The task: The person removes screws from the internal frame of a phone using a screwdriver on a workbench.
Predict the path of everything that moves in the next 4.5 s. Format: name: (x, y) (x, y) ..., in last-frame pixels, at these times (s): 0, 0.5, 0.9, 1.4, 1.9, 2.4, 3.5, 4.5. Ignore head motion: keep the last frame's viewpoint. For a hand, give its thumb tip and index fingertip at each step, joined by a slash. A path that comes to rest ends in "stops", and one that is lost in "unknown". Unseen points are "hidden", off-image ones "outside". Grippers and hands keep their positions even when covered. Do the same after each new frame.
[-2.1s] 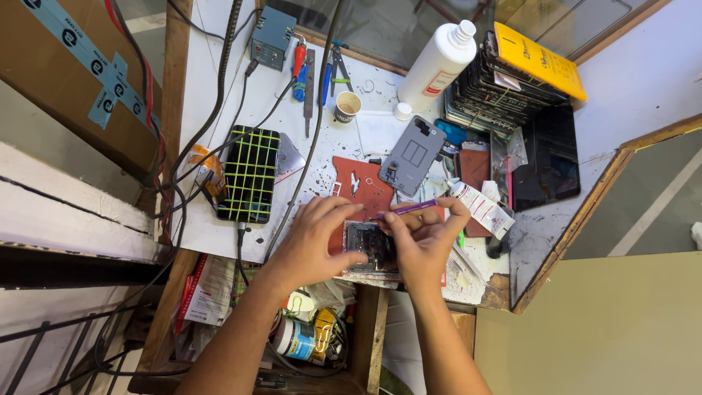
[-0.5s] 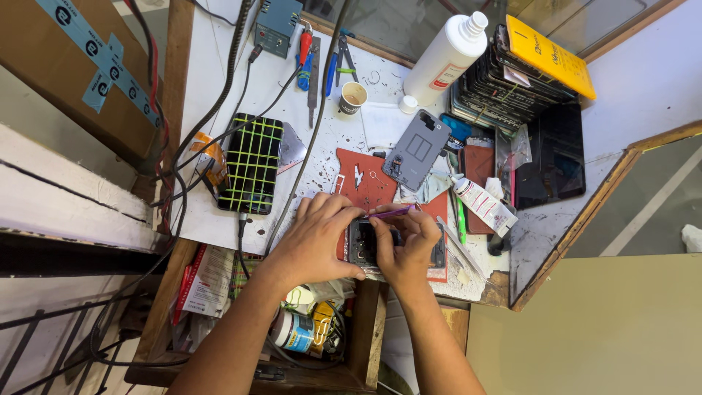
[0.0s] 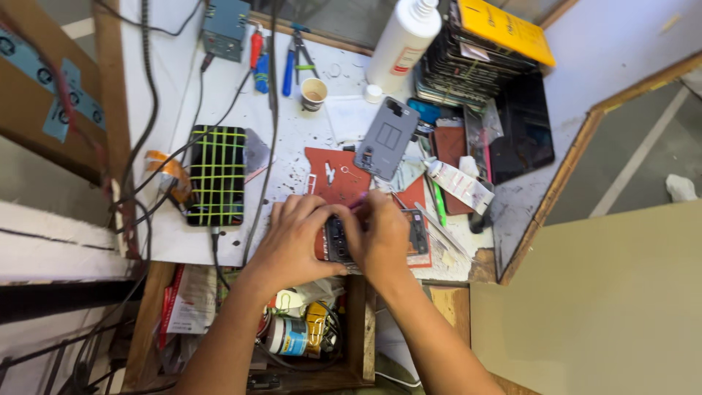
purple precision screwdriver: (358, 202) (354, 202) (341, 203) (394, 181) (389, 177) (383, 183) (378, 190) (369, 221)
left hand: (340, 274)/(335, 210) (337, 275)/(332, 214) (340, 274)/(332, 212) (338, 274)/(334, 210) (335, 227)/(327, 209) (332, 205)/(327, 204) (335, 212)/(329, 208) (344, 285)/(338, 212)
right hand: (338, 210)/(359, 194) (339, 208)/(352, 193) (333, 211)/(347, 197) (374, 191)/(405, 175) (378, 185)/(410, 169) (368, 188)/(405, 174) (362, 199)/(402, 182) (354, 233)/(387, 217)

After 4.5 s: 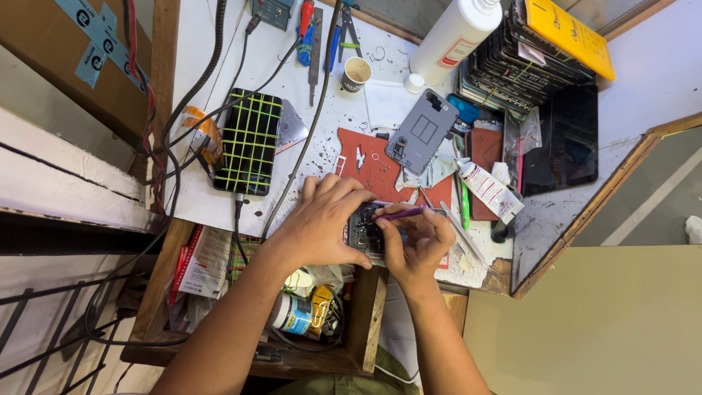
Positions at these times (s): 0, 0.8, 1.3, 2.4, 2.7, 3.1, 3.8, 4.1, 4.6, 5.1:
purple precision screwdriver: (401, 213) (391, 206) (388, 205) (424, 152) (430, 169) (420, 183) (419, 191) (417, 192) (414, 197) (395, 224)
left hand: (365, 274)/(369, 199) (366, 266)/(369, 185) (369, 262)/(366, 184) (377, 241)/(365, 185) (364, 201)/(360, 181) (359, 189)/(358, 186) (367, 202)/(360, 197) (369, 205)/(359, 199) (369, 208)/(365, 201) (358, 271)/(371, 203)
right hand: (383, 223)/(423, 211) (373, 219)/(407, 208) (373, 216)/(406, 204) (406, 160)/(446, 148) (411, 174)/(454, 162) (402, 187)/(446, 177) (398, 197)/(445, 186) (395, 199)/(443, 188) (393, 202)/(439, 191) (376, 232)/(417, 222)

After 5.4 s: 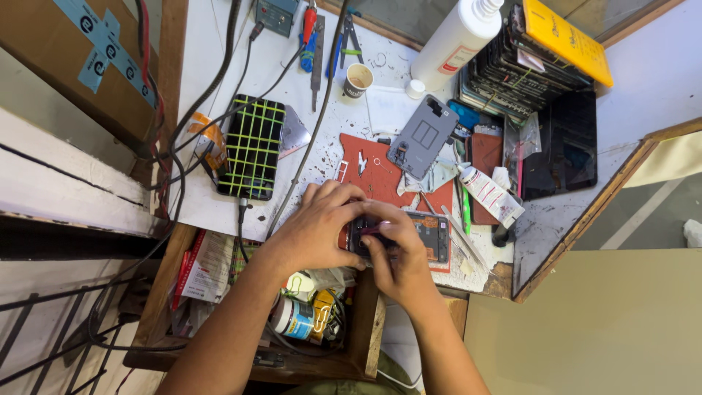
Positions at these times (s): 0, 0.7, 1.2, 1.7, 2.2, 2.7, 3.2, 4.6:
purple precision screwdriver: (374, 228) (376, 220) (371, 221) (432, 158) (427, 170) (422, 173) (415, 176) (400, 238)
left hand: (358, 271)/(369, 209) (356, 257)/(369, 206) (358, 258)/(370, 206) (360, 266)/(373, 207) (372, 195)/(369, 175) (359, 181)/(356, 177) (363, 188)/(359, 184) (361, 258)/(373, 186)
right hand: (369, 238)/(394, 228) (357, 234)/(377, 223) (361, 227)/(380, 219) (415, 160)/(449, 151) (414, 171)/(453, 164) (408, 174)/(450, 168) (400, 178)/(441, 171) (378, 248)/(403, 234)

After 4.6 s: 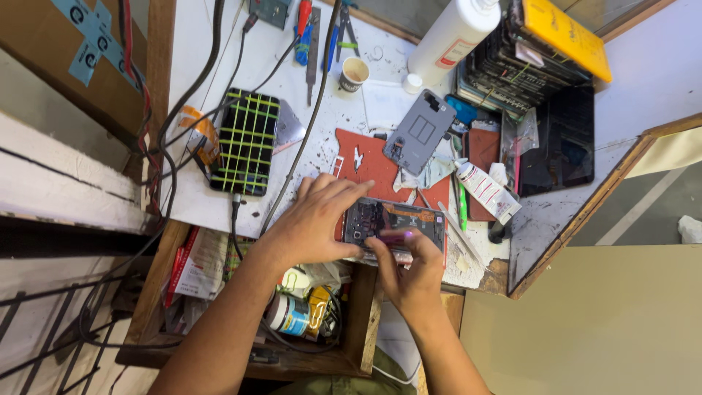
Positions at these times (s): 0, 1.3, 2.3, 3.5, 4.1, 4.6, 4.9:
purple precision screwdriver: (395, 236) (383, 232) (400, 178) (405, 244) (396, 246) stops
left hand: (356, 255)/(368, 183) (356, 258)/(362, 163) (351, 194)/(349, 187) (359, 264)/(370, 199) (335, 185)/(337, 173) (345, 181)/(339, 181) (346, 182)/(340, 181)
right hand: (372, 245)/(398, 231) (366, 240)/(393, 230) (387, 185)/(430, 172) (384, 246)/(426, 245) (385, 250)/(406, 238) (381, 252)/(407, 250) (381, 249)/(402, 240)

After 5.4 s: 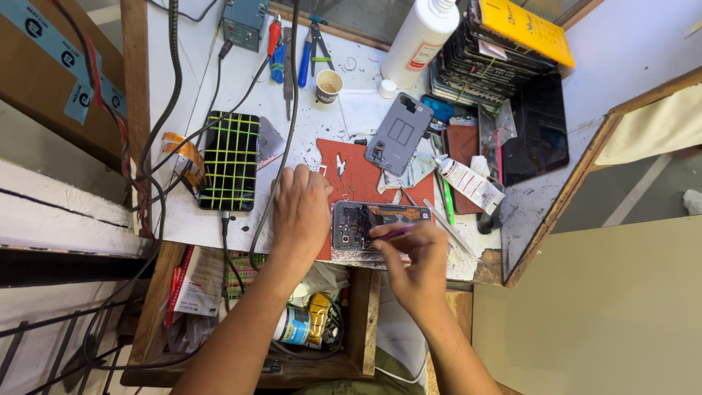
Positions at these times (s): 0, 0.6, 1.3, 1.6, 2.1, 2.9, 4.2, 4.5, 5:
purple precision screwdriver: (393, 233) (425, 213) (421, 215) (419, 213) (390, 233) (353, 239) hidden hidden (424, 231)
left hand: (330, 187)/(322, 187) (366, 221)/(358, 200) (367, 224)/(360, 194) (367, 225)/(363, 195) (348, 269)/(357, 172) (346, 260)/(352, 211) (330, 247)/(355, 206) (332, 249)/(355, 206) (361, 260)/(358, 229)
right hand: (380, 245)/(405, 232) (409, 217)/(459, 210) (403, 219)/(454, 212) (400, 218)/(450, 210) (372, 240)/(415, 228) (344, 248)/(362, 237) (340, 247)/(359, 238) (343, 250)/(356, 239) (401, 239)/(425, 222)

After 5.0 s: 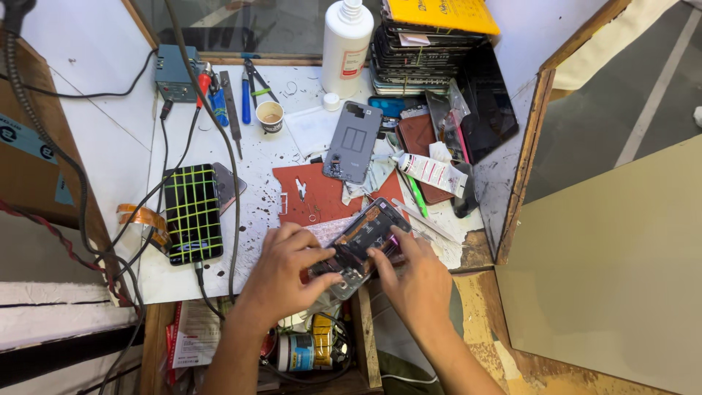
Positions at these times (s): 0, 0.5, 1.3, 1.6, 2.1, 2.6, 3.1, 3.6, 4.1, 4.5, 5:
purple precision screwdriver: (394, 238) (365, 227) (352, 237) (424, 205) (420, 222) (391, 192) (374, 184) (372, 185) (372, 185) (370, 184) (365, 181)
opened phone with exposed internals: (360, 246) (360, 230) (356, 240) (360, 247) stops
left hand: (338, 282)/(330, 252) (342, 270)/(339, 261) (313, 208)/(306, 207) (307, 212)/(306, 212) (321, 192)/(308, 192) (318, 213)/(309, 211) (309, 226)/(321, 212) (306, 226)/(326, 212) (299, 224)/(321, 206) (300, 225)/(321, 209) (307, 218)/(306, 202)
right hand: (372, 252)/(393, 228) (357, 263)/(362, 210) (355, 276)/(337, 229) (414, 202)/(403, 217) (434, 201)/(408, 214) (374, 194)/(388, 178) (357, 194)/(381, 157) (356, 193)/(379, 159) (356, 193)/(379, 159) (354, 194)/(375, 159) (352, 190)/(372, 157)

